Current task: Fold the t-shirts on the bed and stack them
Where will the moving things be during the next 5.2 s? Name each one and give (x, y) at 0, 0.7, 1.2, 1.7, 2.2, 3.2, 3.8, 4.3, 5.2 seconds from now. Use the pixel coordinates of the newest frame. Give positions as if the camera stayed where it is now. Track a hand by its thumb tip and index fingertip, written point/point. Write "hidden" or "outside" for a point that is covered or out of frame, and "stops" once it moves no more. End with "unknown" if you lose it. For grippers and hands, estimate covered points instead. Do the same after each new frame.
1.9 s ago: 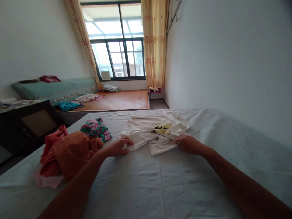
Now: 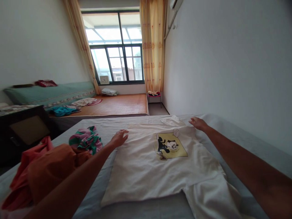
white t-shirt with cartoon cat print: (162, 158) (158, 156) (158, 154) (157, 156) (158, 155) (161, 157) (165, 158) (155, 140) (159, 146)
left hand: (127, 135)/(128, 132) (129, 125)/(130, 123) (149, 130)/(149, 126) (129, 130)/(127, 127) (131, 129)/(130, 126) (141, 163)/(145, 153) (114, 200)/(120, 195) (124, 140)/(123, 138) (119, 160)/(121, 156)
right hand: (189, 122)/(190, 120) (172, 111)/(173, 111) (156, 127)/(153, 124) (178, 124)/(178, 122) (174, 122)/(171, 121) (185, 149)/(181, 140) (234, 189)/(222, 182) (190, 126)/(189, 128) (212, 158)/(209, 159)

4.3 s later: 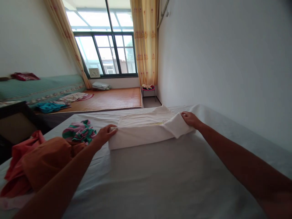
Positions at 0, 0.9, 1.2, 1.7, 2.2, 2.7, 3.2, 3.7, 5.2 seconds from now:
white t-shirt with cartoon cat print: (148, 129) (152, 133) (152, 135) (146, 134) (146, 133) (145, 133) (144, 133) (144, 134) (144, 137)
left hand: (118, 130)/(117, 129) (114, 148)/(117, 145) (113, 140)/(113, 139) (162, 134)/(166, 133) (157, 133)/(163, 133) (165, 135)/(168, 133) (166, 139)/(168, 132) (166, 139)/(167, 133) (124, 128)/(123, 124)
right hand: (179, 115)/(179, 117) (196, 140)/(195, 142) (192, 133)/(188, 131) (179, 126)/(176, 127) (179, 126)/(176, 126) (177, 131)/(171, 127) (178, 127)/(177, 127) (177, 126)/(177, 127) (156, 131)/(154, 127)

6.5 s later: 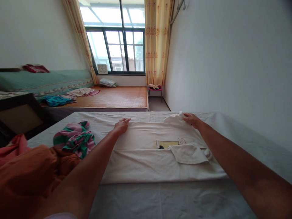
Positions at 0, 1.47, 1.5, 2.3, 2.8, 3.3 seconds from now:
white t-shirt with cartoon cat print: (157, 151) (164, 160) (163, 161) (162, 160) (155, 159) (152, 156)
left hand: (127, 125)/(130, 120) (173, 164)/(184, 155) (177, 165)/(188, 155) (175, 149)/(175, 143) (184, 164)/(188, 157) (182, 163)/(186, 157)
right hand: (181, 119)/(179, 117) (217, 166)/(207, 159) (217, 166)/(207, 159) (211, 151)/(213, 156) (197, 138)/(196, 131) (182, 136)/(183, 122)

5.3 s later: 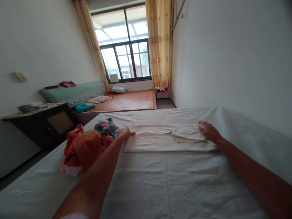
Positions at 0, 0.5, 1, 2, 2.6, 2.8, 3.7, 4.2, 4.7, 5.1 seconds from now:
white t-shirt with cartoon cat print: (167, 139) (177, 138) (183, 138) (164, 135) (180, 138) (182, 139) (175, 132) (174, 135) stops
left hand: (135, 133)/(131, 135) (147, 129)/(146, 127) (168, 130)/(164, 129) (145, 126)/(145, 125) (186, 130)/(183, 126) (191, 127)/(187, 123) (183, 149)/(186, 146) (175, 143)/(173, 133) stops
right hand: (199, 128)/(197, 124) (218, 128)/(213, 126) (214, 130)/(209, 128) (215, 131)/(210, 129) (213, 133)/(207, 131) (211, 132)/(206, 131) (184, 128)/(182, 123) (174, 135)/(173, 130) (181, 133)/(181, 129) (179, 135)/(177, 133)

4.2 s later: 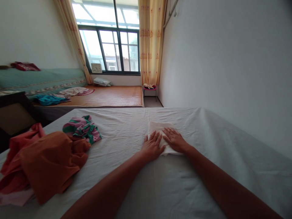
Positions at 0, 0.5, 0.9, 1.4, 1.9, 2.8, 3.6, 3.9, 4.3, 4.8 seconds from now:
white t-shirt with cartoon cat print: (164, 138) (165, 140) (165, 139) (175, 131) (215, 135) stops
green and pink striped t-shirt: (83, 128) (83, 128) (83, 128) (83, 128) (83, 128) (83, 128) (153, 141) (150, 144) (155, 139) (162, 134)
left hand: (165, 147)/(162, 136) (164, 147)/(162, 136) (163, 146)/(162, 136) (159, 139)/(159, 133) (158, 142)/(156, 135) (131, 137)/(132, 135) (146, 137)/(149, 130) (145, 140)/(147, 145) (126, 138)/(130, 130) (113, 120)/(114, 122)
right hand: (164, 138)/(162, 131) (171, 136)/(171, 131) (169, 138)/(167, 136) (181, 129)/(180, 124) unknown

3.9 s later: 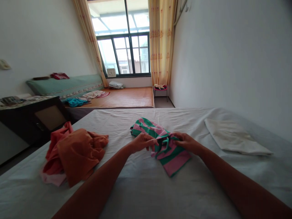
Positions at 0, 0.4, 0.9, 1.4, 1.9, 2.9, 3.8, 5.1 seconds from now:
green and pink striped t-shirt: (161, 144) (166, 139) (173, 134) (158, 130) (156, 134) (160, 134) (165, 143) (167, 105)
left hand: (155, 139)/(157, 144) (137, 136)/(141, 128) (125, 119)/(126, 121) (144, 134)/(143, 132) (133, 134)/(134, 136) (141, 135)/(142, 134) (144, 140)/(147, 131) (132, 91)/(131, 91)
right hand: (174, 142)/(169, 135) (185, 134)/(184, 128) (204, 119)/(196, 116) (178, 132)/(178, 123) (180, 134)/(177, 127) (169, 145)/(163, 138) (193, 157)/(191, 156) (200, 83)/(201, 83)

